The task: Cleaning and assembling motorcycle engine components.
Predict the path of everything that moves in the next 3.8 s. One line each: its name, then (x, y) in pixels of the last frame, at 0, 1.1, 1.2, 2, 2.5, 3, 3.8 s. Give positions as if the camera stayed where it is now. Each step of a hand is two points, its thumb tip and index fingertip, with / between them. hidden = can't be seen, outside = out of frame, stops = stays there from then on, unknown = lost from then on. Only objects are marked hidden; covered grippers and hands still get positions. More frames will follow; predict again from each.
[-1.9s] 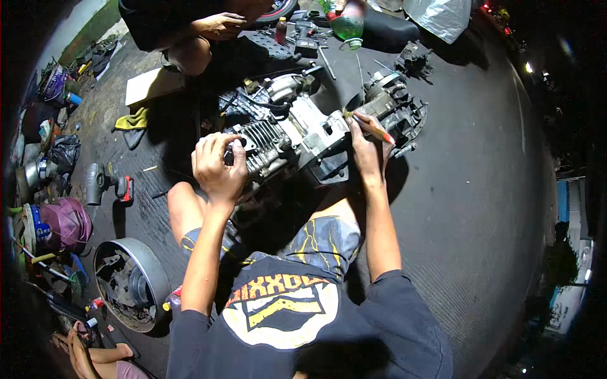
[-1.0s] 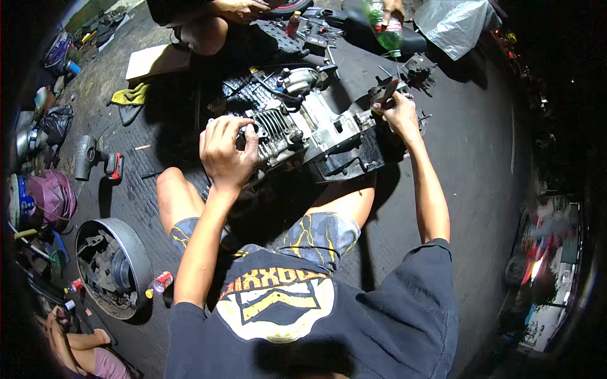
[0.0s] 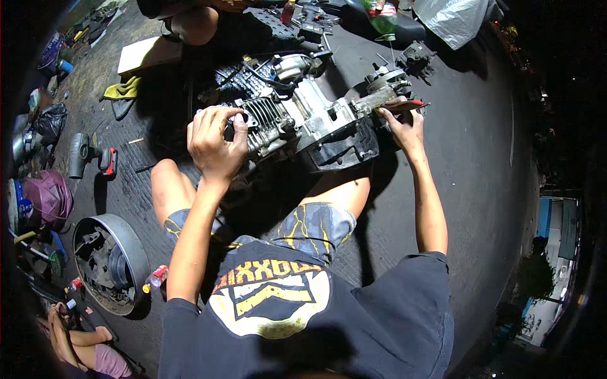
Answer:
paintbrush with red-tipped wooden handle: (400, 106) (409, 100) (406, 100) (406, 80) (383, 83) (395, 94) (404, 97)
right hand: (381, 110)/(386, 105) (394, 103)/(399, 100) (396, 101)/(401, 98) (392, 91)/(401, 85) (374, 93)/(383, 86) (383, 98)/(393, 94) (395, 95)/(400, 94)

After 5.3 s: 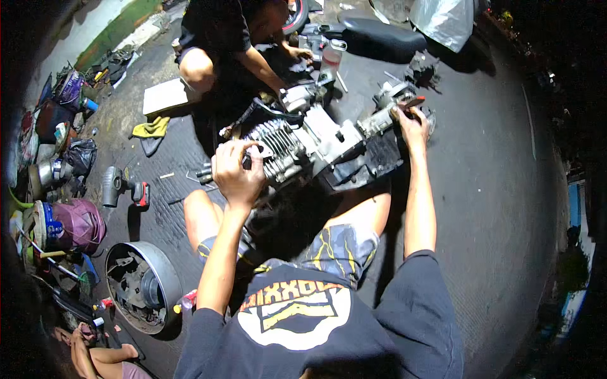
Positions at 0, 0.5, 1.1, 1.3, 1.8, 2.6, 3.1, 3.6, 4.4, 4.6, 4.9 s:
paintbrush with red-tipped wooden handle: (407, 105) (411, 105) (413, 106) (412, 106) (413, 107) (413, 108) (413, 108) (420, 111) stops
right hand: (395, 109)/(401, 107) (396, 107)/(404, 111) (398, 105)/(404, 109) (398, 105)/(405, 110) (398, 105)/(404, 110) (398, 105)/(404, 110) (398, 106)/(404, 110) (406, 107)/(410, 107) (410, 107)/(414, 109) stops

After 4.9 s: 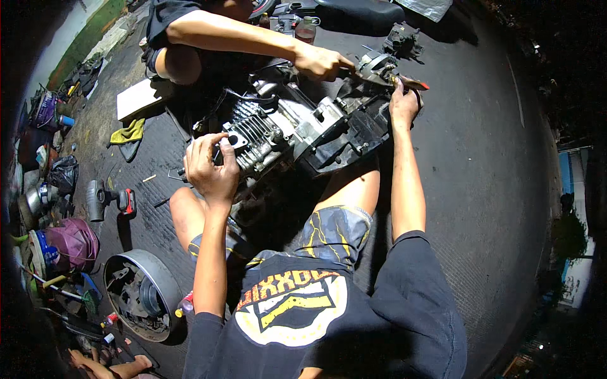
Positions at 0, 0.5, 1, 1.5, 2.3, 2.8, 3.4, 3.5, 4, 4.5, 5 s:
paintbrush with red-tipped wooden handle: (409, 82) (411, 83) (410, 83) (411, 84) (412, 84) (413, 85) (408, 84) (410, 84) (422, 160) (424, 205) (334, 188)
right hand: (396, 81)/(402, 81) (397, 81)/(401, 81) (396, 81)/(400, 81) (398, 81)/(402, 81) (398, 81)/(403, 81) (398, 82)/(402, 82) (396, 79)/(401, 78) (397, 78)/(402, 78) (418, 151)/(417, 149) (424, 190)/(427, 188) (316, 178)/(323, 172)

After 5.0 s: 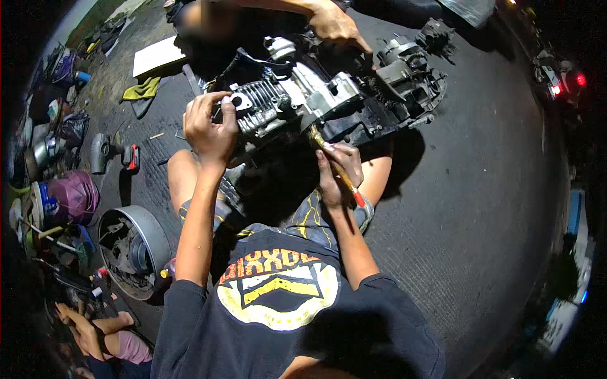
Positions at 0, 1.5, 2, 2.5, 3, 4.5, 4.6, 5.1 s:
paintbrush with red-tipped wooden handle: (337, 167) (329, 112) (328, 124) (320, 128) (319, 143) (306, 145) (308, 140) (314, 136)
right hand: (320, 154)/(327, 148) (308, 113)/(314, 107) (307, 120)/(311, 117) (308, 118)/(315, 112) (305, 129)/(310, 124) (298, 140)/(287, 128) (302, 133)/(294, 121) (298, 132)/(290, 122)

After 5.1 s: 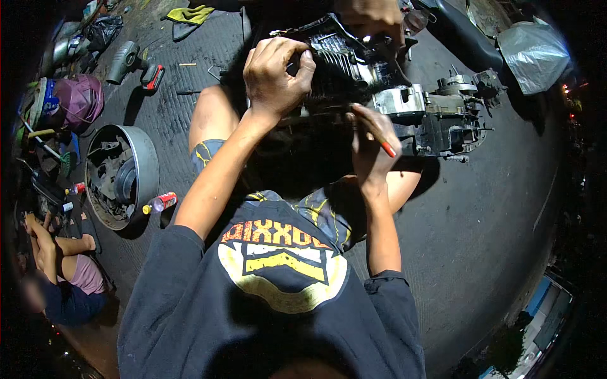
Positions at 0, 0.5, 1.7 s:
paintbrush with red-tipped wooden handle: (373, 131) (361, 128) (373, 118)

